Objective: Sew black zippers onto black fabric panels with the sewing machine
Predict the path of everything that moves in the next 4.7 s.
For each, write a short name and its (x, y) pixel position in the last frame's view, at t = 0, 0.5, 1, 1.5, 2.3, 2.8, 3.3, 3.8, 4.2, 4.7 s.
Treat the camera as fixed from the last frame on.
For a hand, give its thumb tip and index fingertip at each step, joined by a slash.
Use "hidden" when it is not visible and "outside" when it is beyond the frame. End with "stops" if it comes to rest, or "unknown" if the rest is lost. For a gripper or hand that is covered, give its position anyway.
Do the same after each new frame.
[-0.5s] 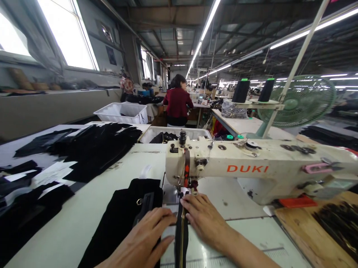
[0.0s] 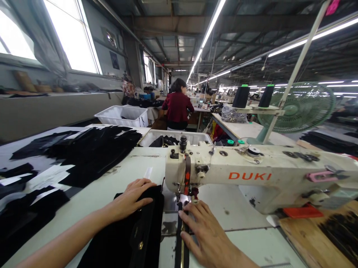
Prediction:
black zipper with gold teeth: (182, 242) (182, 237) (182, 237) (183, 235) (182, 228) (181, 229) (182, 227) (183, 233) (184, 264) (211, 228)
black fabric panel with gold rings: (131, 232) (150, 232) (149, 230) (149, 228) (149, 221) (148, 220) (149, 219) (150, 225) (140, 259) (143, 238)
left hand: (150, 197)/(154, 188) (165, 227)/(175, 206) (171, 238)/(183, 215) (166, 236)/(181, 212) (165, 233)/(181, 211) (166, 228)/(183, 209) (165, 227)/(182, 209) (170, 226)/(182, 206) outside (145, 257)/(159, 234)
right hand: (184, 237)/(178, 215) (185, 244)/(178, 220) (184, 242)/(179, 219) (186, 227)/(178, 210) (180, 223)/(179, 206) (182, 219)/(179, 202) (184, 220)/(179, 204) (189, 218)/(179, 203) outside (222, 234)/(213, 231)

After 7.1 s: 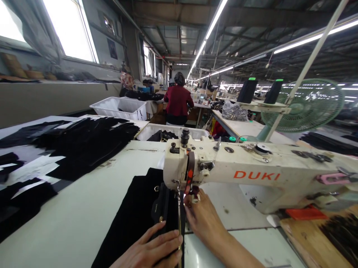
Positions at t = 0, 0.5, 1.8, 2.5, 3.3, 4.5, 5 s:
black zipper with gold teeth: (180, 227) (181, 239) (179, 221) (178, 204) (177, 199) (140, 225) (187, 229)
black fabric panel with gold rings: (143, 220) (139, 228) (142, 212) (148, 192) (149, 183) (128, 253) (224, 228)
plain black fabric panel: (93, 153) (93, 153) (93, 153) (93, 153) (93, 153) (93, 153) (100, 165)
left hand: outside/(188, 257) outside/(188, 264) (173, 256)/(182, 247) (169, 255)/(182, 213) (165, 240)/(178, 202) (138, 206)/(132, 212) (104, 181)/(101, 185)
right hand: (190, 208)/(185, 201) (189, 196)/(185, 197) (189, 212)/(177, 200) (191, 221)/(176, 216) (188, 219)/(176, 206) (159, 251)/(159, 236) (186, 242)/(176, 225)

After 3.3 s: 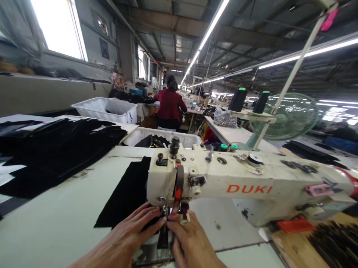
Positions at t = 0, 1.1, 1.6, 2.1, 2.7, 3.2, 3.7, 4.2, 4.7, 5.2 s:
black zipper with gold teeth: (165, 216) (117, 255) (175, 254) outside outside outside (167, 265) (167, 261) stops
black fabric panel with gold rings: (133, 198) outside (217, 250) (215, 263) (210, 258) (210, 256) stops
plain black fabric panel: (64, 165) (64, 165) (71, 178) (84, 207) outside outside (118, 263) stops
left hand: outside/(166, 219) (116, 229)/(109, 237) (75, 197)/(72, 202) unknown
right hand: (177, 240)/(163, 225) outside/(140, 267) outside/(162, 250) (169, 261)/(163, 241) (174, 250)/(165, 244) (172, 251)/(163, 242) (172, 251)/(165, 248) (172, 251)/(165, 244) (172, 249)/(163, 244) (172, 249)/(162, 242)

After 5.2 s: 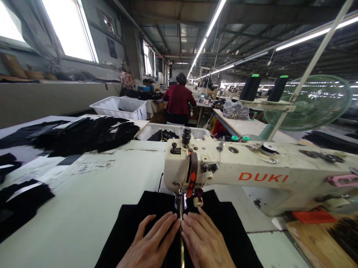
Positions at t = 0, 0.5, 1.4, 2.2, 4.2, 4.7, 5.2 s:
black zipper with gold teeth: (182, 238) (182, 227) (183, 244) (181, 256) hidden hidden (179, 201)
black fabric panel with gold rings: (220, 234) (217, 222) (221, 233) (226, 261) hidden hidden (214, 207)
plain black fabric panel: (141, 232) (143, 222) (140, 238) (131, 261) hidden hidden (144, 199)
left hand: (153, 244)/(181, 223) (170, 248)/(181, 212) (177, 244)/(181, 205) outside unknown
right hand: (187, 227)/(177, 222) (186, 215)/(177, 211) (184, 217)/(177, 205) outside unknown

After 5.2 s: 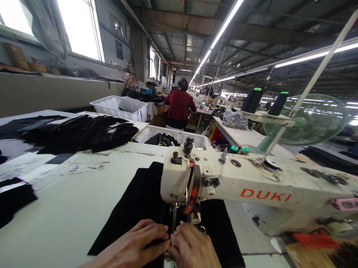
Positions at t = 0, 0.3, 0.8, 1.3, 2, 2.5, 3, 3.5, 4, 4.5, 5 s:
black zipper with gold teeth: (175, 214) (174, 208) (173, 212) (173, 210) (174, 210) (173, 212) (174, 209) (174, 208) (175, 206) hidden hidden
black fabric panel with gold rings: (211, 223) (210, 218) (211, 219) (212, 218) (211, 212) (210, 213) (213, 215) (211, 212) stops
plain black fabric panel: (137, 210) (140, 202) (141, 199) (141, 197) (142, 199) (142, 198) (141, 199) (141, 194) stops
left hand: (153, 251)/(175, 246) (146, 238)/(174, 230) (161, 227)/(172, 222) (154, 230)/(180, 224) (154, 230)/(176, 225) (161, 226)/(173, 220) (158, 231)/(176, 227) (154, 226)/(175, 221) (156, 225)/(174, 220) (151, 229)/(173, 220) (154, 226)/(168, 223)
right hand: (171, 240)/(172, 242) (175, 223)/(172, 225) (176, 226)/(171, 221) (179, 226)/(175, 215) (182, 204)/(179, 198) (175, 220)/(173, 222) (175, 220)/(175, 222) (178, 219)/(172, 216) (178, 229)/(175, 224) (187, 230)/(180, 232) (188, 225)/(175, 214)

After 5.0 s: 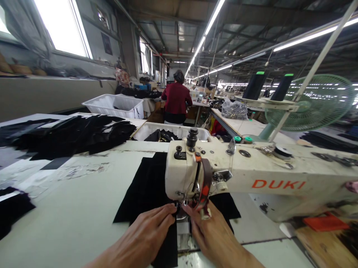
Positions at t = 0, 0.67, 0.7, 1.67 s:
left hand: (161, 224)/(176, 219) (169, 216)/(178, 213) (169, 216)/(178, 213) (163, 228)/(181, 225)
right hand: (196, 220)/(183, 210) (186, 210)/(181, 207) (186, 210)/(182, 207) (186, 214)/(180, 214)

